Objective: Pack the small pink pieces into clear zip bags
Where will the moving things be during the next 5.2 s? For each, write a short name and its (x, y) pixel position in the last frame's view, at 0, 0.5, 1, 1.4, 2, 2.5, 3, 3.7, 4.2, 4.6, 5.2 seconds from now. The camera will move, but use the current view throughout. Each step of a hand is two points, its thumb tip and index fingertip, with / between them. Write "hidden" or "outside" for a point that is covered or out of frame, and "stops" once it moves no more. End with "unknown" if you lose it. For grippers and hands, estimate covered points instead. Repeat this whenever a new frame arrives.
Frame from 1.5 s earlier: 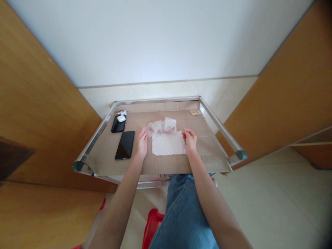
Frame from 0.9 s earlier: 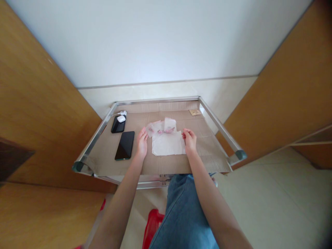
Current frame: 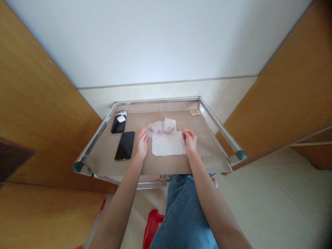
left hand: (146, 134)/(146, 129) (147, 133)/(146, 129) (146, 133)/(146, 129) (146, 133)/(146, 129) (146, 134)/(146, 129) (146, 133)/(146, 129) (146, 133)/(146, 129) (146, 133)/(146, 129) (148, 134)/(148, 129) (154, 135)/(153, 132) (156, 138)/(154, 135)

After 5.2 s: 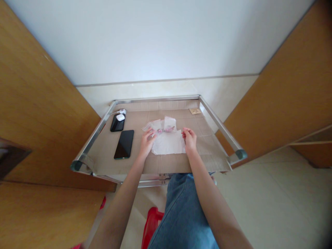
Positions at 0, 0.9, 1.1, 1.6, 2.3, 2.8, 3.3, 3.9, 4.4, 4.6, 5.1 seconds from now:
clear zip bag: (147, 127) (148, 127) (147, 127) (147, 125) (163, 128) (164, 130) (162, 130) (162, 133) stops
left hand: (156, 137)/(154, 133) (157, 137)/(158, 134) (157, 137)/(158, 133) (156, 136)/(150, 125) (167, 146)/(161, 130) (163, 140)/(157, 127) (162, 138)/(160, 131) (163, 140)/(164, 139) (160, 140)/(162, 137) (158, 138)/(159, 138) (159, 137)/(161, 134)
right hand: (184, 128)/(184, 130) (184, 129)/(184, 130) (184, 129)/(184, 130) (184, 129)/(183, 130) (173, 131)/(171, 125) (174, 131)/(171, 132) (170, 134)/(169, 135) (165, 137)/(163, 138) (163, 137)/(162, 138) (166, 136)/(165, 138) (168, 135)/(168, 135)

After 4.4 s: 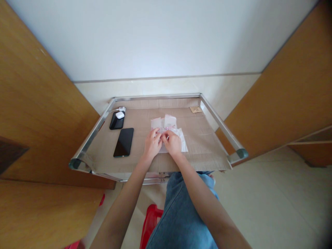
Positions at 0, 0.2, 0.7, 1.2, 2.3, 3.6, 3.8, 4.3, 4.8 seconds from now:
left hand: (161, 138)/(162, 136) (158, 136)/(160, 136) (160, 135)/(162, 132) (158, 134)/(160, 132) (159, 135)/(157, 129) (164, 138)/(160, 127) (164, 138)/(160, 127) (159, 137)/(163, 134) (158, 136)/(161, 133)
right hand: (164, 135)/(163, 137) (167, 134)/(166, 136) (168, 133)/(169, 133) (166, 132)/(167, 132) (174, 127)/(168, 129) (179, 125)/(177, 131) (179, 125)/(176, 130) (172, 128)/(170, 136) (170, 129)/(169, 136)

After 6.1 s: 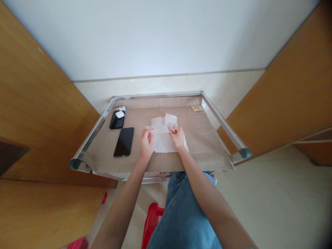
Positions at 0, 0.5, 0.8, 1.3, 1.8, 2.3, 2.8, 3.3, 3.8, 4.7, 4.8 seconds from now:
clear zip bag: (160, 129) (144, 132) (146, 138) (142, 145) stops
left hand: (151, 133)/(154, 130) (147, 141)/(141, 133) (150, 148)/(144, 143) (159, 140)/(157, 135) (161, 135)/(163, 129) (157, 132)/(158, 128) (153, 130)/(149, 128) (152, 129)/(149, 128) (159, 131)/(151, 126) (162, 132)/(162, 132) (162, 132)/(162, 132)
right hand: (168, 130)/(176, 134) (166, 129)/(172, 133) (166, 130)/(172, 134) (164, 129)/(170, 135) (165, 133)/(168, 135) (162, 130)/(165, 135) (166, 127)/(165, 127) (168, 128)/(166, 130) (167, 129)/(167, 132) (163, 133)/(163, 136) (164, 132)/(163, 135)

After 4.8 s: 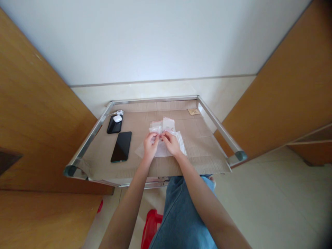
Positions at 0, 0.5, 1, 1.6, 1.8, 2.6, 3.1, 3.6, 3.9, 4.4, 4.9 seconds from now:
clear zip bag: (156, 130) (156, 130) (155, 133) (156, 131) (156, 131) (157, 133) (159, 136) (161, 133) (162, 133) (165, 131) (166, 133)
left hand: (159, 136)/(160, 136) (160, 138)/(161, 139) (156, 137)/(157, 138) (158, 136)/(158, 136) (159, 136)/(158, 136) (160, 138)/(157, 137) (161, 139)/(158, 135) (161, 139)/(155, 130) (160, 138)/(158, 134) stops
right hand: (161, 136)/(160, 139) (161, 135)/(161, 140) (162, 135)/(162, 140) (165, 135)/(163, 135) (164, 133)/(163, 135) (167, 130)/(167, 138) (167, 130)/(163, 134) (171, 128)/(165, 133) (171, 128)/(165, 133) (176, 126)/(169, 130) (177, 125)/(173, 132)

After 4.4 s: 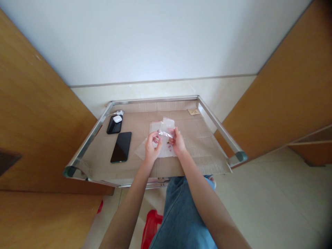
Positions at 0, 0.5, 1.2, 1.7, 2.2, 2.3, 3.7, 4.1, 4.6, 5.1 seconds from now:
clear zip bag: (165, 131) (166, 134) (164, 133) (163, 134) (163, 134) (163, 134) (149, 126) (145, 145) (145, 144) (144, 142)
left hand: (160, 139)/(158, 134) (161, 139)/(159, 134) (161, 139)/(157, 130) (161, 139)/(158, 133) (160, 138)/(161, 134) (159, 138)/(161, 134) (149, 136)/(145, 127) (146, 156)/(141, 150) (157, 150)/(150, 137) (155, 147)/(151, 136)
right hand: (176, 126)/(169, 130) (177, 125)/(173, 133) (170, 129)/(170, 137) (169, 129)/(172, 138) (170, 129)/(173, 138) (170, 130)/(173, 138) (171, 131)/(174, 140) (168, 133)/(171, 141) stops

